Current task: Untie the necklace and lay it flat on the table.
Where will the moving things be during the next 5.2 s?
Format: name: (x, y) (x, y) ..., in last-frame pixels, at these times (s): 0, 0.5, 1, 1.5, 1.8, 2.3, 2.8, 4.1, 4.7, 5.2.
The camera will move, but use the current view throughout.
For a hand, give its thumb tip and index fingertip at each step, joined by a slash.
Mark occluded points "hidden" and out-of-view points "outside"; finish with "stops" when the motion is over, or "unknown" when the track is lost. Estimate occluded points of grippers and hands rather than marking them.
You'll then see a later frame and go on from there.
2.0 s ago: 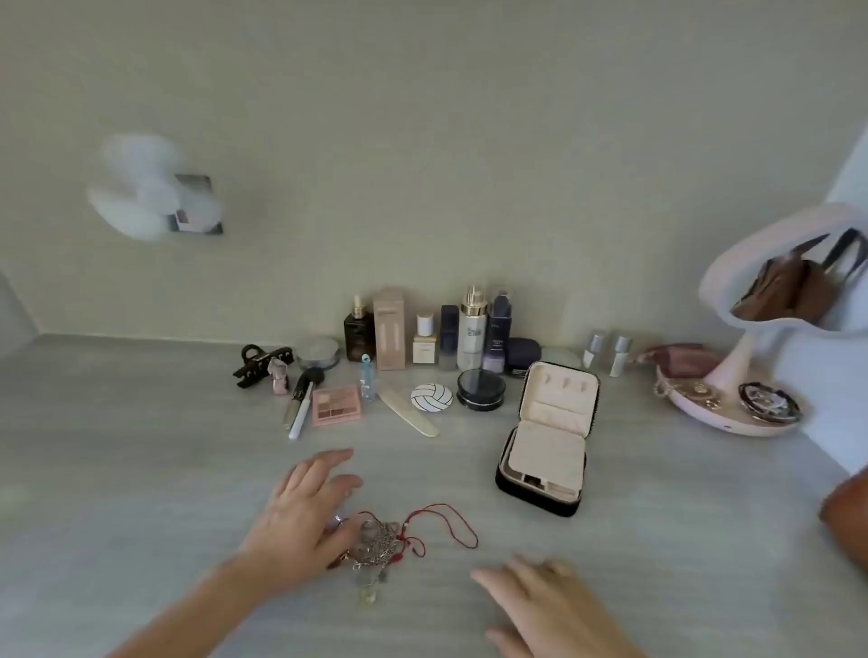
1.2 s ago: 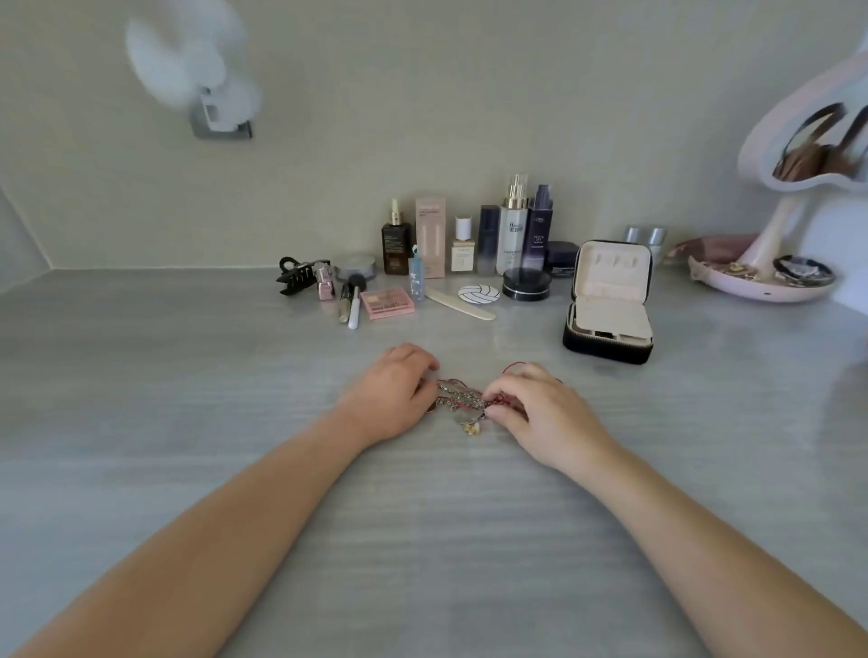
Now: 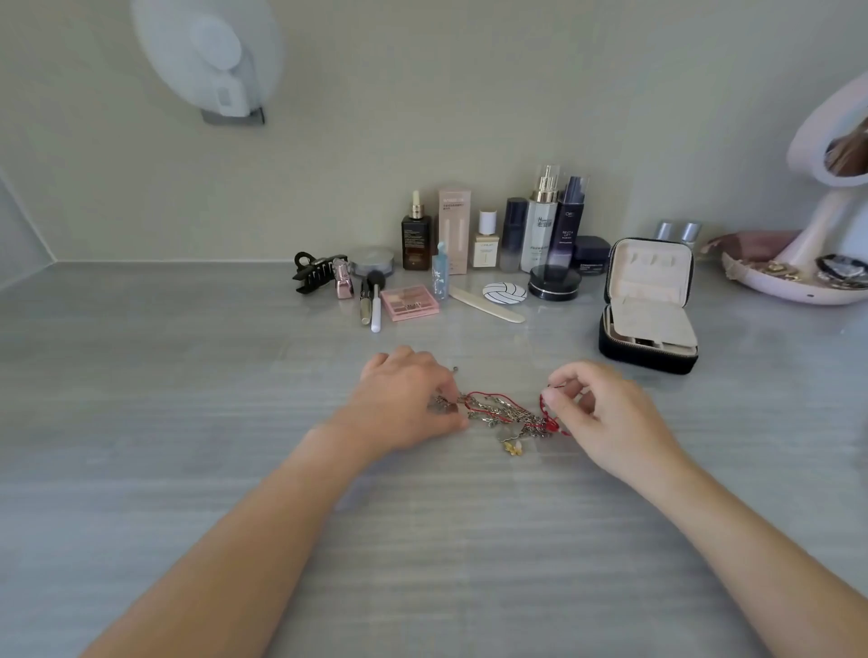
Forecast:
silver necklace with round pendant: (468, 407) (498, 391) (499, 310) (500, 263) (484, 242) (512, 238) (463, 348) (449, 335) stops
silver necklace with pink charm: (515, 419) (513, 419) (513, 419) (513, 419) (513, 419) (513, 419) (513, 419) (495, 365) (471, 308) (470, 255)
rose-gold necklace with black pendant: (475, 412) (452, 394) stops
left hand: (472, 410)/(461, 393) (487, 343)/(471, 356) (494, 279)/(506, 292) (495, 269)/(505, 290) (480, 262)/(495, 280) (457, 294)/(471, 316) (383, 341)/(375, 360) (482, 352)/(501, 350) (466, 316)/(469, 328) (426, 288)/(430, 307)
right hand: (544, 395)/(546, 390) (476, 383)/(456, 346) (503, 216)/(511, 217) (537, 146)/(522, 148) (556, 107)/(548, 114) (602, 82)/(596, 85) (550, 333)/(552, 333) (490, 324)/(495, 326) (492, 233)/(493, 243) (560, 165)/(565, 173)

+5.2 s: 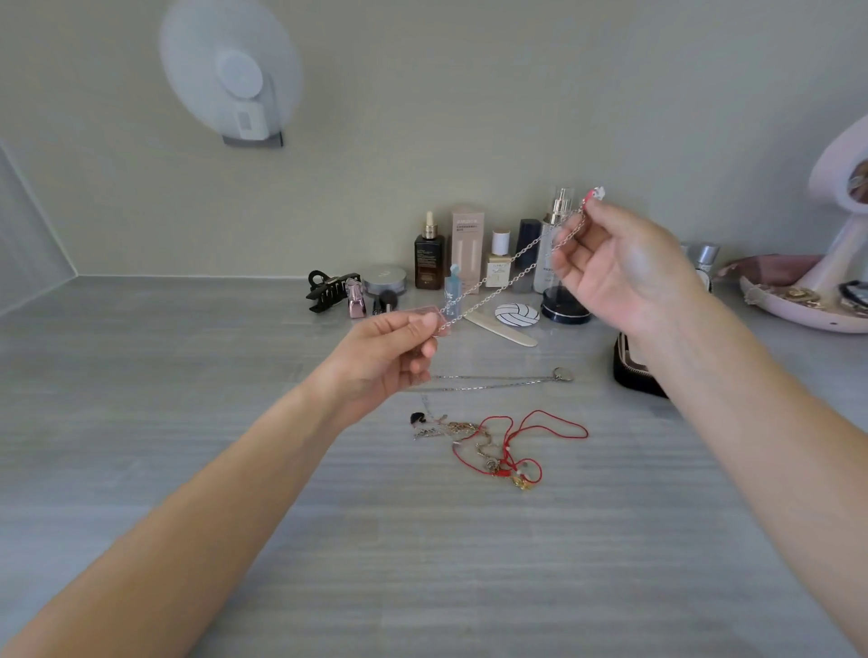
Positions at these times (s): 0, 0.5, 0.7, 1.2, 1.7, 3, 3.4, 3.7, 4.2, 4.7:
silver necklace with pink charm: (486, 289) (479, 292) (459, 325) (448, 359) (443, 365) (454, 365) stops
thin gold necklace with butterfly pendant: (521, 479) (521, 479) (521, 479) (521, 479) (521, 479) (518, 435) (505, 431) (474, 400) (474, 363) (460, 315)
rose-gold necklace with black pendant: (461, 431) (461, 431) (461, 431) (461, 431) (461, 431) (461, 431) (461, 431) (461, 431) (461, 431) (433, 444)
red string with silver ring: (511, 445) (511, 445) (511, 445) (511, 445) (511, 445) (498, 451) (497, 462) (493, 448) (502, 442) (502, 442)
left hand: (440, 319)/(444, 340) (401, 317)/(410, 321) (387, 336)/(388, 340) (361, 353)/(362, 358) (359, 363)/(358, 362) (498, 448)/(479, 433) (510, 432)/(503, 438) (478, 375)/(475, 384) (476, 372)/(475, 382) (422, 323)/(410, 353)
right hand: (577, 198)/(582, 208) (612, 239)/(616, 247) (580, 291)/(579, 292) (540, 344)/(540, 355) (552, 352)/(555, 361) (519, 419)/(520, 432) (512, 420)/(519, 438) (512, 432)/(520, 439) (477, 340)/(481, 346) (528, 275)/(527, 286)

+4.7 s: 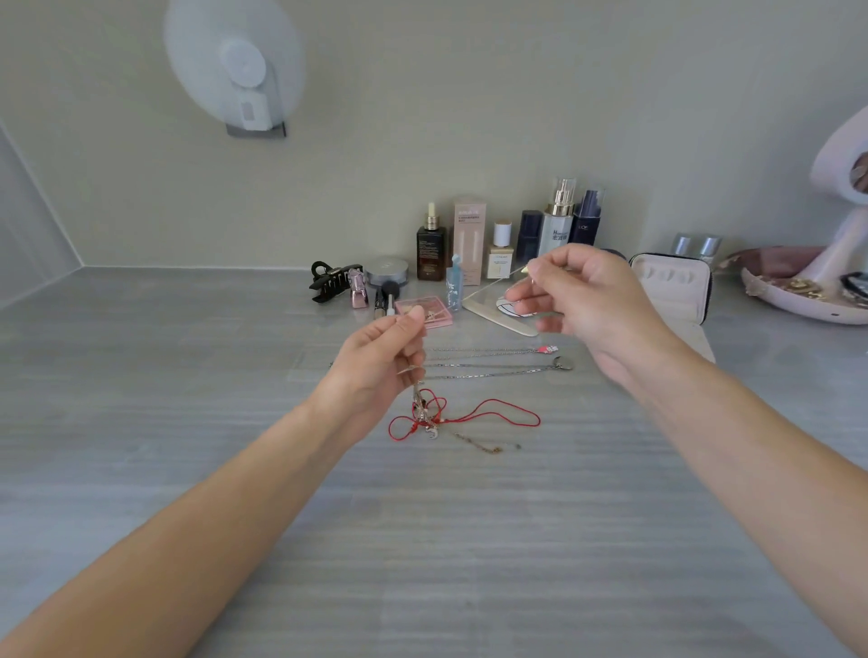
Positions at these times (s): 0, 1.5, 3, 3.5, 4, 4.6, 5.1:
thin gold necklace with butterfly pendant: (461, 301) (504, 270) (560, 455) (532, 433) (516, 404) (553, 396) (545, 381)
rose-gold necklace with black pendant: (434, 423) (481, 422) (512, 436) (495, 424) (485, 422) (511, 426) (499, 421)
red string with silver ring: (445, 415) (445, 415) (525, 403) (498, 402) (489, 400) (476, 407) (456, 397)
left hand: (423, 309)/(411, 338) (444, 354)/(454, 377) (522, 436)/(523, 426) (494, 393)/(491, 399) (485, 382)/(485, 391) (457, 395)/(480, 394) (519, 402)/(519, 401)
right hand: (529, 261)/(527, 272) (540, 187)/(543, 195) (581, 427)/(618, 435) (542, 423)/(550, 420) (534, 397)/(540, 408) (546, 381)/(546, 388) (546, 372)/(548, 382)

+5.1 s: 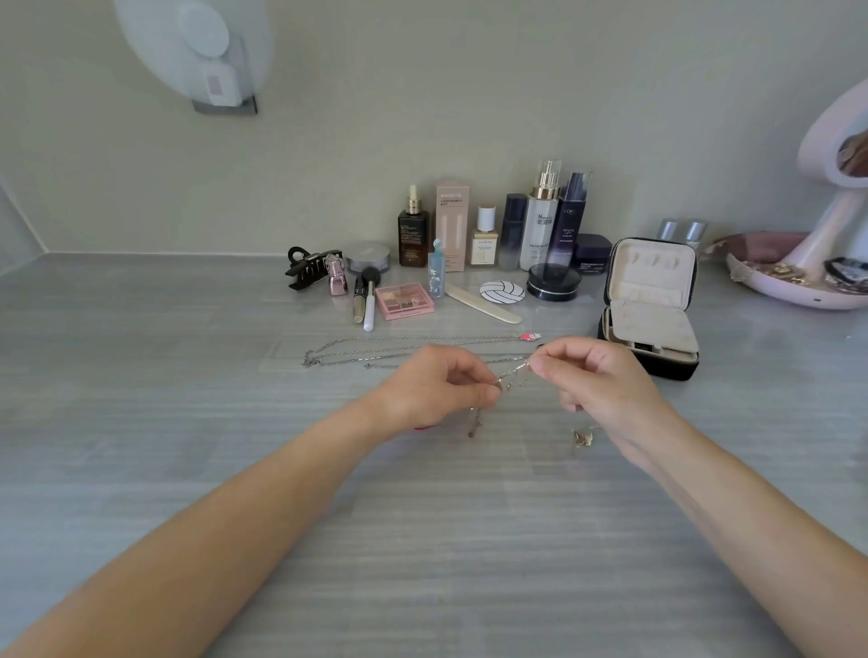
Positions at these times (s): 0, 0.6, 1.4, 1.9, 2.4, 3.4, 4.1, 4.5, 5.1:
thin gold necklace with butterfly pendant: (526, 369) (509, 397) (536, 371) (507, 379) (546, 438) (538, 402) (514, 318) (486, 351) (425, 392)
rose-gold necklace with black pendant: (477, 411) (479, 414) (443, 402) stops
left hand: (498, 392)/(499, 391) (486, 403)/(486, 395) (426, 329)/(430, 336) (508, 353)/(534, 373) (501, 407)/(499, 419) (546, 404)/(554, 407) (470, 316)/(467, 330) (425, 346)/(415, 355) (371, 380)/(369, 389)
right hand: (526, 361)/(527, 371) (515, 389)/(520, 395) (538, 351)/(543, 358) (504, 385)/(505, 382) (606, 381)/(610, 384) (531, 378)/(529, 387) (582, 312)/(584, 320) (568, 322)/(569, 327) (541, 380)/(540, 391)

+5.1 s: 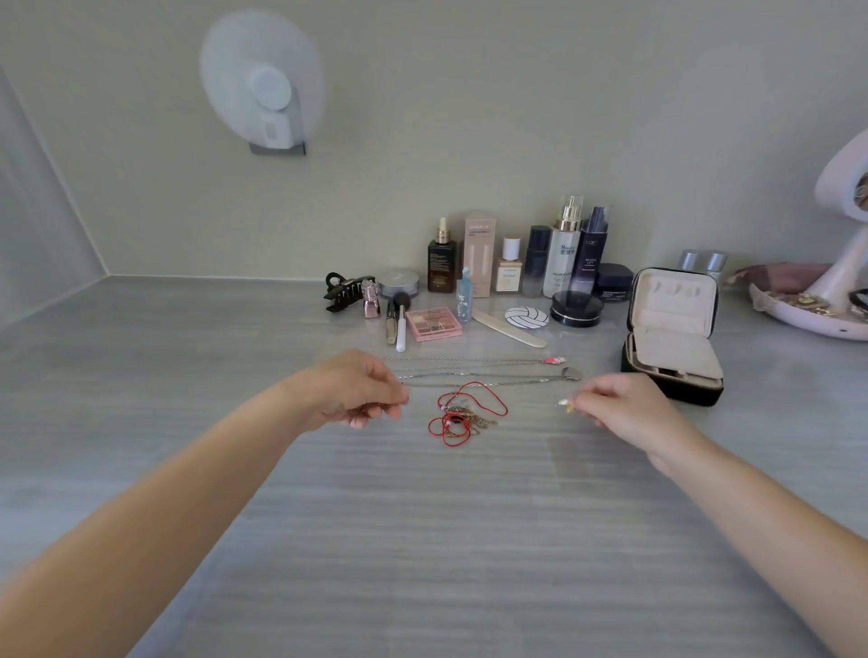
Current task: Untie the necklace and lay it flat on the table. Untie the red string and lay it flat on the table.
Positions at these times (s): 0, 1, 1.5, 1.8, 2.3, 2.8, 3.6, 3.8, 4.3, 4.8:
thin gold necklace with butterfly pendant: (468, 403) (308, 419) (309, 404) (317, 419) stops
rose-gold necklace with black pendant: (472, 421) (472, 421) (472, 421) (472, 421) (468, 420) (484, 402) (483, 424) (476, 415) (497, 444) (497, 444)
red string with silver ring: (461, 414) (461, 414) (461, 414) (461, 414) (458, 420) (457, 401) (448, 405) (443, 400) (451, 408) (437, 401)
left hand: (407, 396)/(405, 404) (276, 401)/(269, 410) (265, 376)/(272, 374) (285, 351)/(289, 351) (466, 404)/(464, 394) (449, 412)/(456, 399) (442, 391)/(454, 391) (427, 380)/(442, 382) (449, 378)/(454, 390) (423, 359)/(423, 370)
right hand: (568, 400)/(567, 411) (426, 386)/(438, 396) (429, 374)/(441, 386) (469, 377)/(479, 390) (472, 417)/(469, 409) (504, 382)/(504, 394) (463, 436)/(466, 413) (477, 412)/(477, 416) (468, 415)/(475, 406) (478, 421)/(481, 421)

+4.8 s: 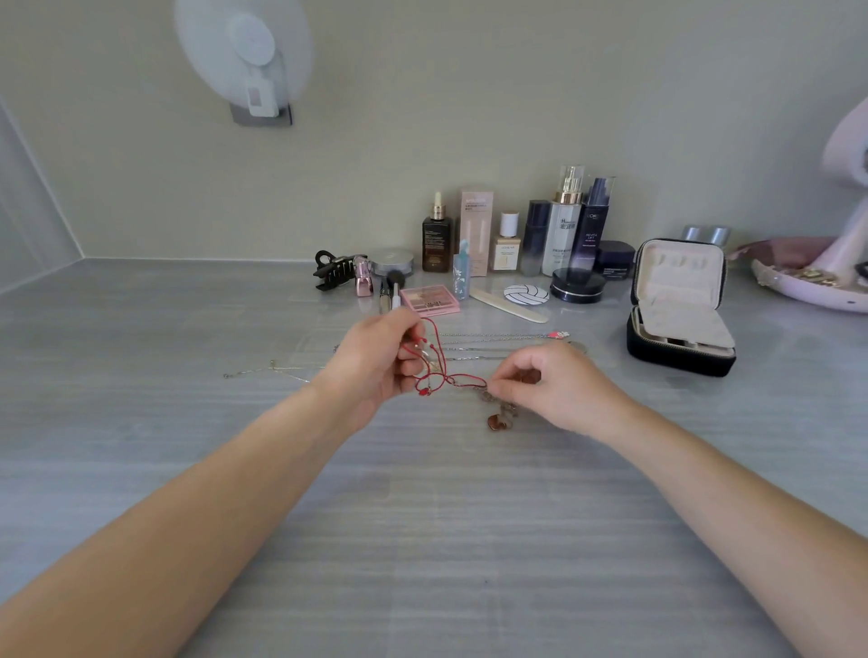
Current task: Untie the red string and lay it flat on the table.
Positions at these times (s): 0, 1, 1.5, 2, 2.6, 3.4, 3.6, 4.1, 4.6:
rose-gold necklace with black pendant: (502, 414) (488, 362) (459, 352) (505, 412) (464, 410) (465, 404) (468, 401) (487, 416) (487, 416)
red string with silver ring: (437, 366) (433, 405) (433, 405) (433, 405) (431, 407) (441, 406) stops
left hand: (420, 326)/(421, 336) (480, 343)/(491, 358) (449, 328)/(457, 344) (459, 376)/(461, 375) (457, 382)/(456, 385) (456, 342)/(459, 353) (462, 344)/(464, 357) (476, 349)/(473, 357) (476, 345)/(476, 351)
right hand: (481, 391)/(484, 392) (530, 306)/(515, 310) (572, 283)/(558, 283) (563, 377)/(576, 392) (468, 419)/(474, 402) (468, 373)/(470, 373) (467, 366)/(466, 365) (480, 350)/(479, 359) (475, 354)/(478, 358)

